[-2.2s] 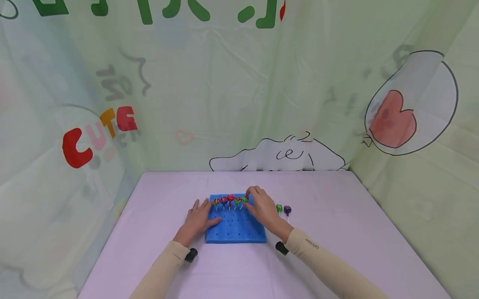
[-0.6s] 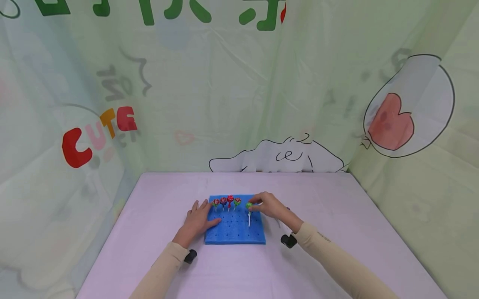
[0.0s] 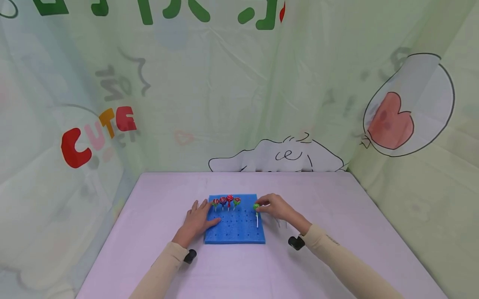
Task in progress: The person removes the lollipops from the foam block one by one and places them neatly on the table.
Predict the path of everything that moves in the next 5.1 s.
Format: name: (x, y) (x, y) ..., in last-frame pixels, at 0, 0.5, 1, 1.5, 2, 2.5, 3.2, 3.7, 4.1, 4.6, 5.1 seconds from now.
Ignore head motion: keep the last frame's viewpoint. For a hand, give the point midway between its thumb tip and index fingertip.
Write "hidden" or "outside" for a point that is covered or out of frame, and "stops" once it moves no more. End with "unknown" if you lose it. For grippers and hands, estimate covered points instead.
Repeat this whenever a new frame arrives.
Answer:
green lollipop: (256, 207) (264, 205) (272, 203) (281, 204) (289, 205) (294, 208) (294, 210) (294, 210) hidden hidden hidden
right hand: (266, 207) (274, 205) (283, 203) (291, 203) (298, 205) (304, 208) (304, 211) (304, 211) (302, 207) (297, 205) (290, 203)

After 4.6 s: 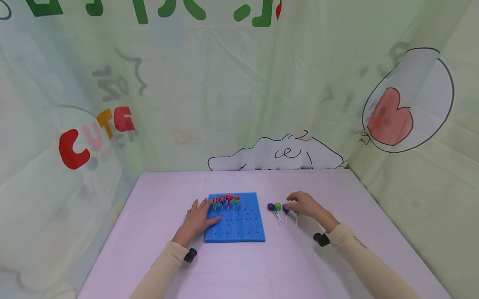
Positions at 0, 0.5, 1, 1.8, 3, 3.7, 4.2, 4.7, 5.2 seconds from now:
right hand: (297, 203) (290, 201) (279, 202) (264, 201) (247, 201) (245, 200) (246, 198) (249, 199) (252, 203)

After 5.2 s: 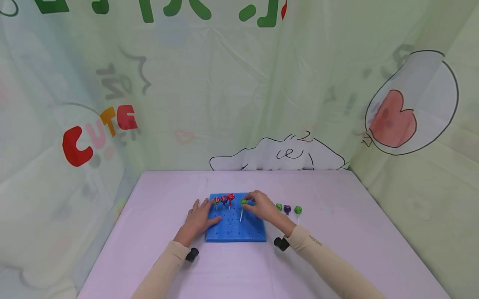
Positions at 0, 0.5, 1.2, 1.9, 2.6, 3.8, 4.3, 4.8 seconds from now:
green lollipop: (244, 203) (249, 203) (257, 204) (266, 204) (276, 203) (294, 201) (302, 203) (307, 209)
right hand: (254, 203) (259, 205) (267, 206) (277, 206) (286, 206) (304, 204) (312, 206) (317, 211)

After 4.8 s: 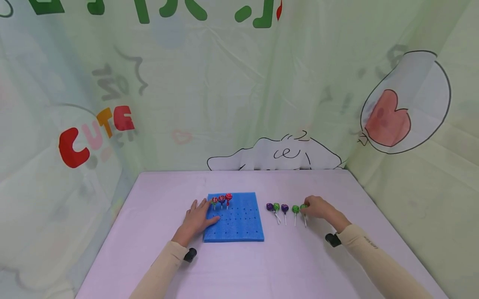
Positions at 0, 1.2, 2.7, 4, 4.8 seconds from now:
right hand: (314, 210) (314, 211) (301, 204) (277, 202) (264, 202)

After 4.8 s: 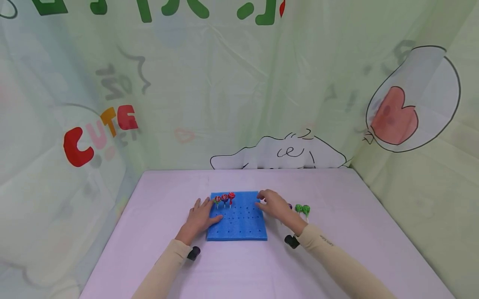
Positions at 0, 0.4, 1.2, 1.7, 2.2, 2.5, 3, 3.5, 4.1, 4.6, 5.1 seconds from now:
red lollipop: (231, 195) (231, 195) (231, 195) (232, 196) (231, 195) (232, 192) (234, 193) (236, 200) (240, 201) (245, 202) (253, 202)
right hand: (267, 201) (259, 201) (244, 197) (242, 196) (243, 195) (243, 193) (245, 195) (247, 201) (250, 202) (256, 202) (264, 202)

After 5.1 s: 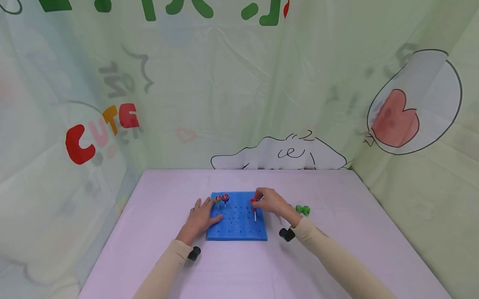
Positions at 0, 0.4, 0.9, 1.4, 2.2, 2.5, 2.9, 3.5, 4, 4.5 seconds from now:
red lollipop: (254, 202) (260, 201) (267, 200) (276, 200) (292, 201) (296, 202) (304, 202) (313, 206) stops
right hand: (264, 202) (270, 202) (277, 201) (287, 202) (303, 203) (308, 203) (315, 204) (325, 208) stops

